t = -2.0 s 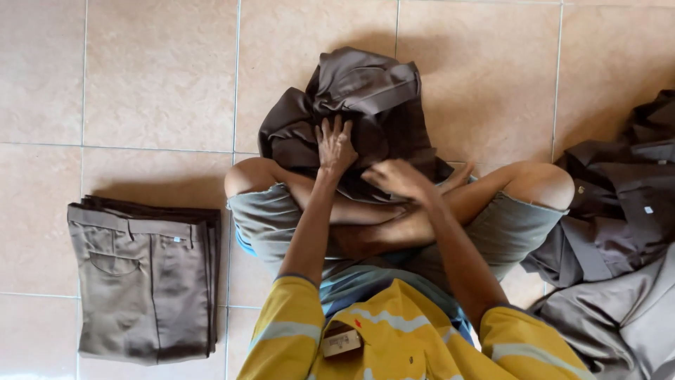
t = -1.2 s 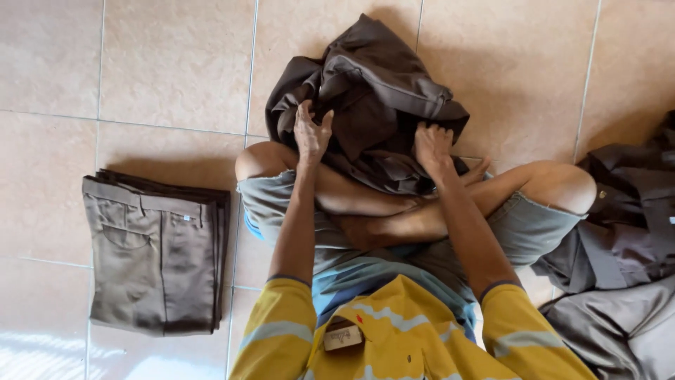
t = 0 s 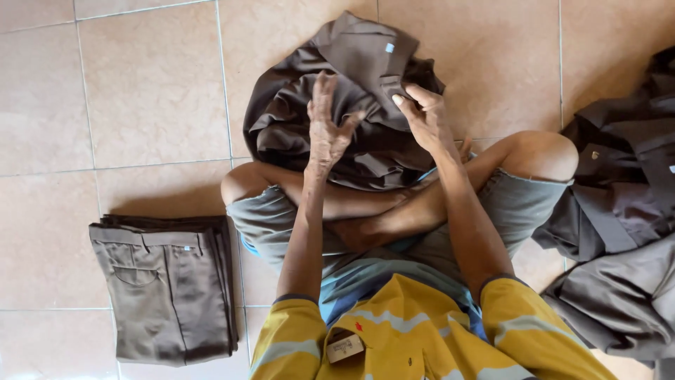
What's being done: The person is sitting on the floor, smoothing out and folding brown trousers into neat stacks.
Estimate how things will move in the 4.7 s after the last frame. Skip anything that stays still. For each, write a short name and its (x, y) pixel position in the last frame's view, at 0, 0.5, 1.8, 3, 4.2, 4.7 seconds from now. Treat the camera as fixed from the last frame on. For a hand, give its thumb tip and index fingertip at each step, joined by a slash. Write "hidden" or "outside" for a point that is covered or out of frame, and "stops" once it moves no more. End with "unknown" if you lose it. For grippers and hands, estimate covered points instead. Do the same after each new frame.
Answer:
brown trousers: (346, 103) (333, 111) (339, 111) (337, 106) (330, 110) (327, 103)
left hand: (363, 114)/(333, 77) (354, 111)/(352, 98) (346, 114)/(347, 122) (324, 75)/(322, 66) (363, 92)/(353, 82) (254, 86)/(254, 92)
right hand: (389, 97)/(388, 86) (367, 116)/(351, 100) (427, 148)/(427, 139) (398, 107)/(402, 102) (382, 104)/(372, 91) (382, 152)/(369, 118)

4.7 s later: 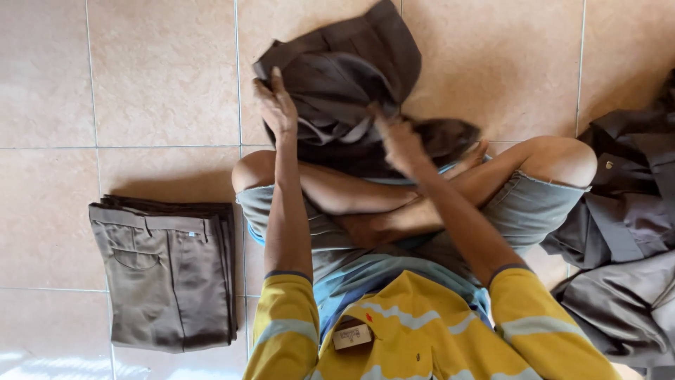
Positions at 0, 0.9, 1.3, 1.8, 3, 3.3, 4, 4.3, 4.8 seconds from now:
brown trousers: (346, 95) (407, 71) (410, 75) (417, 74) (413, 78) (418, 76) (418, 77) (419, 82) (419, 85)
left hand: (273, 71)/(272, 78) (247, 106)/(248, 120) (235, 109)/(233, 122) (235, 108)/(237, 118) (239, 106)/(242, 114) stops
right hand: (396, 149)/(386, 113) (484, 100)/(505, 73) (448, 112)/(462, 109) (471, 63)/(481, 51) (414, 97)/(417, 79) (407, 104)/(410, 91) (437, 101)/(430, 102) (428, 140)/(421, 130) (425, 102)/(428, 106)

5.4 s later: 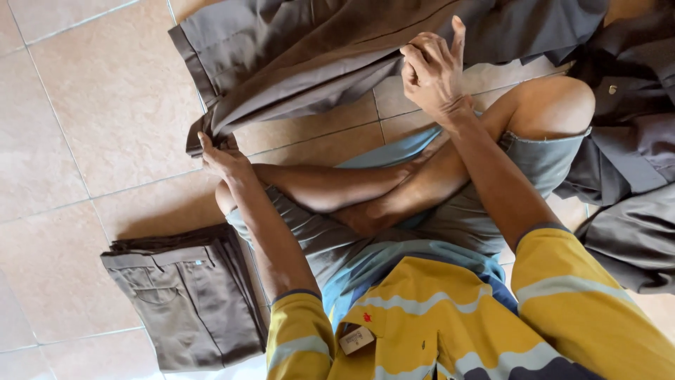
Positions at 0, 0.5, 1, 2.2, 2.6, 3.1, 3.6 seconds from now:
brown trousers: (374, 47) (372, 53) (371, 57) (374, 69) (377, 60) (366, 57) (369, 60)
left hand: (199, 133)/(208, 134) (196, 133)/(206, 132) (196, 132)/(207, 131) (197, 134)/(208, 135) (197, 136)/(207, 138) (198, 137)/(207, 135) (366, 91)/(371, 63)
right hand: (419, 57)/(405, 53) (391, 73)/(399, 53) (393, 71)/(395, 66) (415, 130)/(404, 124) (414, 90)/(412, 86) (430, 71)/(419, 68) (387, 74)/(376, 69)

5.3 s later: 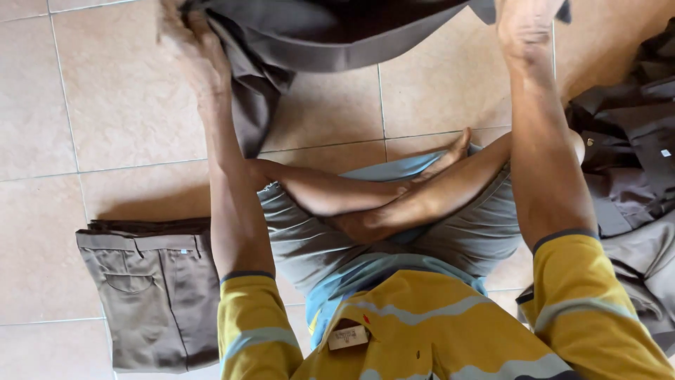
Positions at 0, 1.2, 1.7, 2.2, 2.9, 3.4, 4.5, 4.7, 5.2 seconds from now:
brown trousers: (301, 42) (292, 87) (294, 87) (295, 87) (295, 85) (297, 84) (297, 92) stops
left hand: (196, 22)/outside (319, 130)/(302, 106) (339, 103)/(339, 96) (272, 114)/(276, 107) (364, 114)/(351, 95) (312, 124)/(297, 103) (286, 97)/(251, 96) (301, 100)/(268, 90) (314, 109)/(280, 93)

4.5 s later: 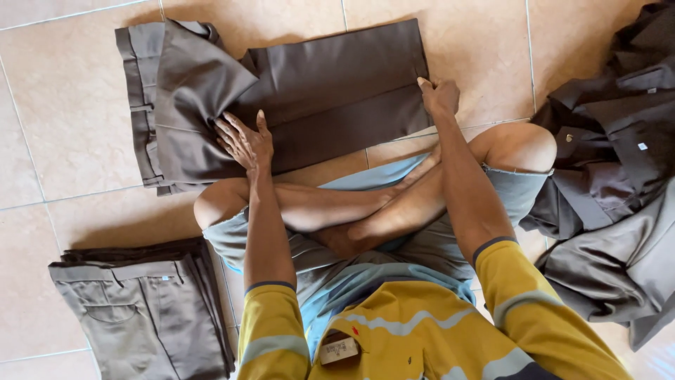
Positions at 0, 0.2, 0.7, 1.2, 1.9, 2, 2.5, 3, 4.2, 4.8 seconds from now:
brown trousers: (272, 103) (271, 104) (268, 104) (283, 100) (260, 106) (260, 105) (277, 100) (247, 103) (283, 93) (282, 101)
left hand: (261, 111)/(224, 112) (277, 113)/(241, 105) (292, 120)/(255, 106) (305, 116)/(267, 101) (339, 119)/(323, 120) (340, 119)/(321, 118) (371, 99)/(362, 86) (240, 123)/(221, 113) (299, 113)/(286, 107) (300, 115)/(291, 110)
right hand: (422, 78)/(429, 86) (384, 93)/(401, 62) (404, 88)/(420, 62) (442, 70)/(448, 66) (378, 89)/(390, 82) (377, 90)/(389, 90) (434, 82)/(438, 90) (357, 97)/(366, 95) (420, 82)/(436, 76) (419, 85)/(437, 76)

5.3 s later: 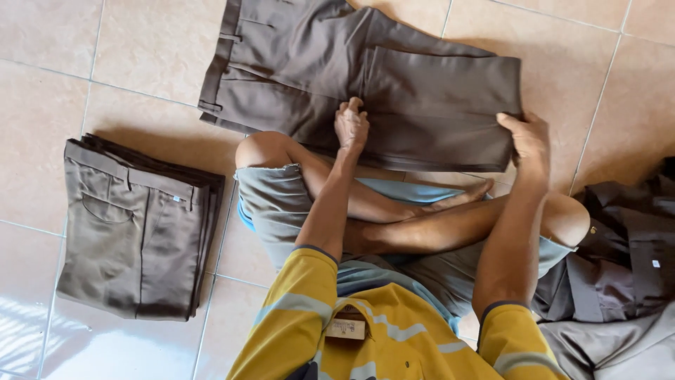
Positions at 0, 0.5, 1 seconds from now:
brown trousers: (361, 90) (412, 87) (350, 83)
left hand: (365, 114)/(361, 104) (411, 120)/(417, 125) (395, 134)/(397, 130)
right hand: (495, 115)/(506, 114) (524, 46)/(550, 56) (416, 106)/(429, 117)

